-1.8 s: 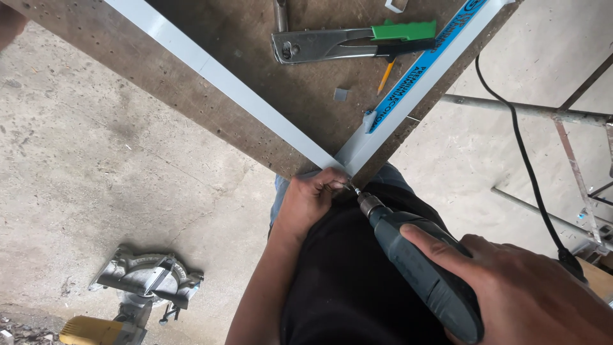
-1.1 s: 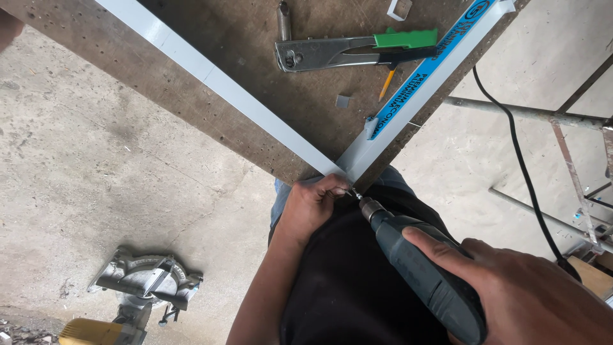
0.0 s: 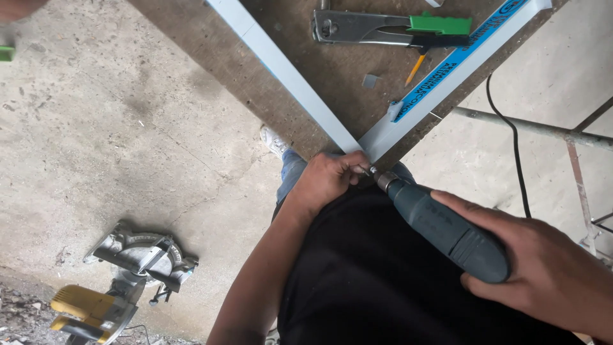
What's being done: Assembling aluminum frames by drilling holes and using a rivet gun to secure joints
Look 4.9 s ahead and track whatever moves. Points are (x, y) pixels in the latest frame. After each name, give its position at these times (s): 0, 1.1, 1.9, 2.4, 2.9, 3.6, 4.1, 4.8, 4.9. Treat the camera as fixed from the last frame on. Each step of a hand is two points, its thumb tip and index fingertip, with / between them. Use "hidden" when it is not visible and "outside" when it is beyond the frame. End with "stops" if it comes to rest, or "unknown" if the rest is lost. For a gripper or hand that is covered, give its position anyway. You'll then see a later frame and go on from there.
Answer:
dark teal electric drill: (443, 225) (468, 236) (496, 255) (489, 257) (485, 260) (479, 260) (461, 249) (455, 249) (455, 249)
left hand: (344, 174)/(365, 169) (355, 166)/(365, 168) (360, 168)/(369, 177) (354, 166)/(369, 175) (353, 168)/(370, 165) (352, 168)/(366, 166) (362, 166)/(365, 171) (358, 154)/(364, 165) (357, 153)/(364, 166)
right hand: (470, 277)/(432, 193) (492, 288)/(464, 200) (509, 313)/(494, 220) (504, 312)/(486, 222) (501, 314)/(486, 227) (498, 309)/(481, 223) (479, 301)/(456, 216) (478, 299)/(453, 213) (472, 298)/(452, 213)

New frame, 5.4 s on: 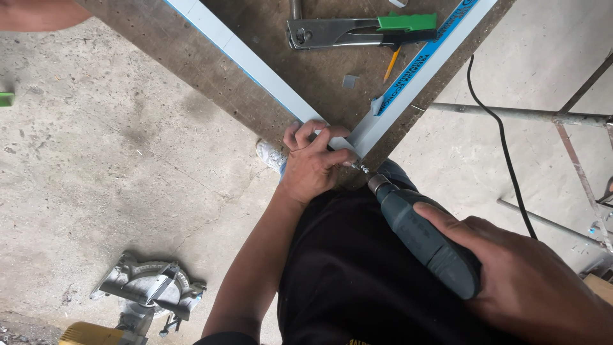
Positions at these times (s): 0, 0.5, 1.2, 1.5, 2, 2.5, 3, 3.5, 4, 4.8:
dark teal electric drill: (425, 236) (418, 234) (414, 232) (410, 232) (411, 229) (408, 227) (424, 220) (518, 223) (578, 188) outside
left hand: (344, 154)/(349, 164) (340, 154)/(348, 164) (340, 156)/(348, 163) (341, 156)/(348, 163) (339, 157)/(349, 163) (342, 161)/(349, 164) (342, 158)/(346, 164) (341, 162)/(355, 149) (315, 154)/(320, 139) (384, 5)/outside
right hand: (439, 302)/(418, 198) (420, 300)/(412, 196) (422, 298)/(408, 197) (420, 297)/(400, 197) (421, 286)/(401, 194) (425, 280)/(401, 191) (456, 274)/(415, 188) (539, 288)/(515, 187) (592, 239)/(598, 135) outside

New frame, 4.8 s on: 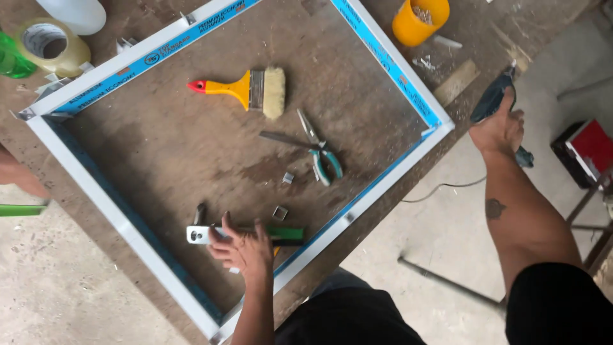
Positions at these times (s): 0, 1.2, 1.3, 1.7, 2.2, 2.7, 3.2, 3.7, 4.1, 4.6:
green-handled rivet gun: (245, 236) (220, 231) (217, 259) outside outside outside outside outside outside outside
left hand: (259, 222)/(226, 215) (230, 224)/(161, 208) (208, 243)/(152, 246) outside outside outside outside outside outside outside

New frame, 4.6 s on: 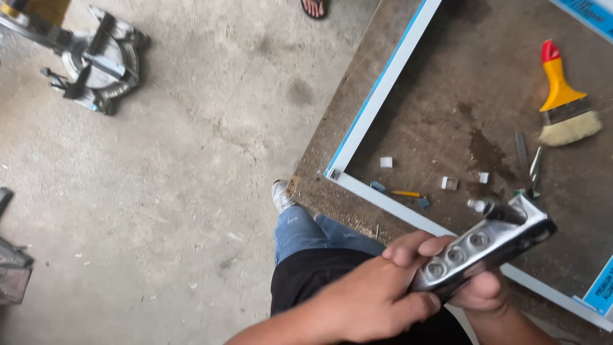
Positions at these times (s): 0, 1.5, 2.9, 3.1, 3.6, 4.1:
green-handled rivet gun: (441, 278) (376, 237) (366, 220) (366, 219) (367, 219) (373, 222)
left hand: (433, 305)/(434, 262) (320, 172)/(331, 156) (327, 172)/(326, 164) (327, 173)/(325, 165) (328, 176)/(326, 167) (331, 175)/(335, 165)
right hand: (492, 287)/(426, 249) (369, 247)/(369, 228) (341, 212)/(364, 225) (343, 209)/(363, 223) (344, 226)/(364, 224) (376, 250)/(360, 209)

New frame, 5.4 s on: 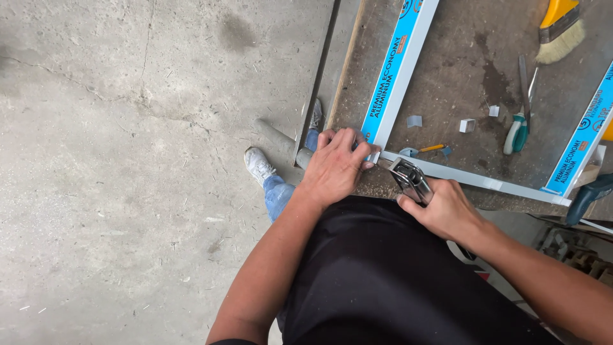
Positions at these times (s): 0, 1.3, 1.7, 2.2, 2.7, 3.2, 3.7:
right hand: (399, 198)/(421, 207) (434, 224)/(418, 205) (398, 208)/(414, 208) (396, 199)/(423, 208) (407, 215)/(429, 209) (414, 215)/(424, 220) (436, 226)/(421, 211)

